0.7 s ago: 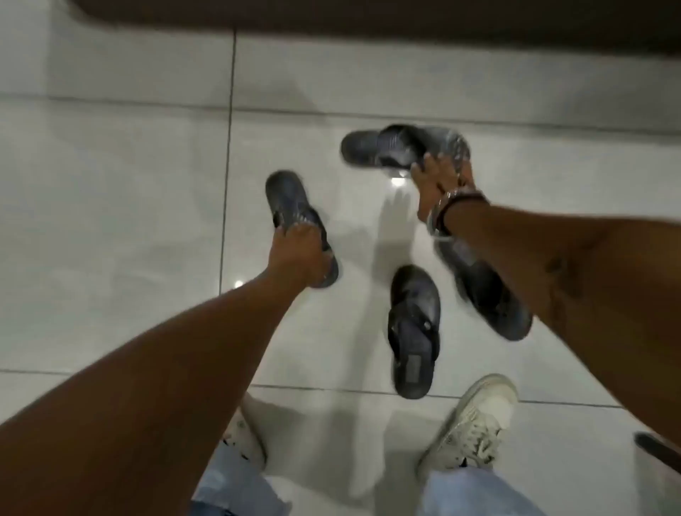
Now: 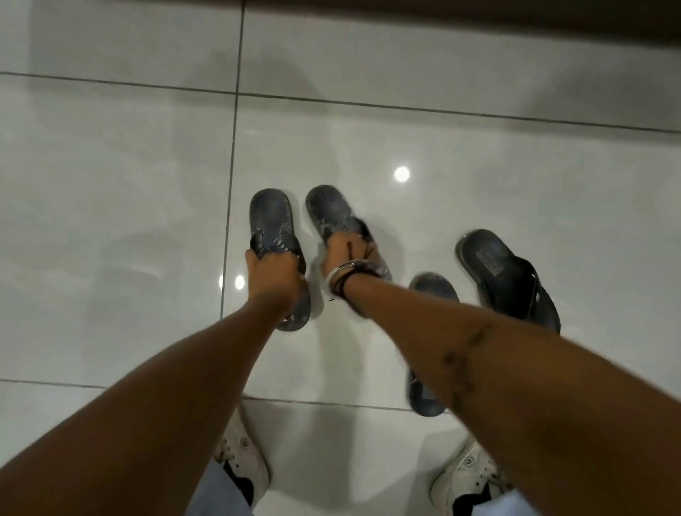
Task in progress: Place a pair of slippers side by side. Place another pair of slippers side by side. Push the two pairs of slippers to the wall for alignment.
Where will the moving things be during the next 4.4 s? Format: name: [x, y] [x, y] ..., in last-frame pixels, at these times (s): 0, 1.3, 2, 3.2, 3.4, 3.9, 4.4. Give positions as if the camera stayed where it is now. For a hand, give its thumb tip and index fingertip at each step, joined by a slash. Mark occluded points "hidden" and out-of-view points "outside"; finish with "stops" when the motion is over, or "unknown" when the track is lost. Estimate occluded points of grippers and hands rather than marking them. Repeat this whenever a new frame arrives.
worn gray patterned flip-flop: [279, 259] [316, 274] [316, 274] [212, 211] [194, 162] [192, 161] [197, 155]
worn gray patterned flip-flop: [347, 245] [353, 269] [353, 269] [263, 215] [242, 178] [249, 168] [254, 162]
black flip-flop with heel label: [430, 344] [454, 299] [482, 285] [477, 275] stops
black flip-flop with heel label: [511, 287] [555, 265] [556, 272] [535, 275] stops
left hand: [297, 269]/[292, 270] [477, 304]/[461, 303] [500, 307]/[496, 304] [235, 208]/[234, 205] [217, 167]/[216, 165] [233, 153]/[214, 158] [237, 146]/[215, 150]
right hand: [334, 245]/[339, 240] [571, 308]/[563, 309] [552, 318]/[546, 313] [348, 261]/[376, 222] [338, 259]/[366, 214] [339, 264]/[366, 214] [341, 266]/[367, 215]

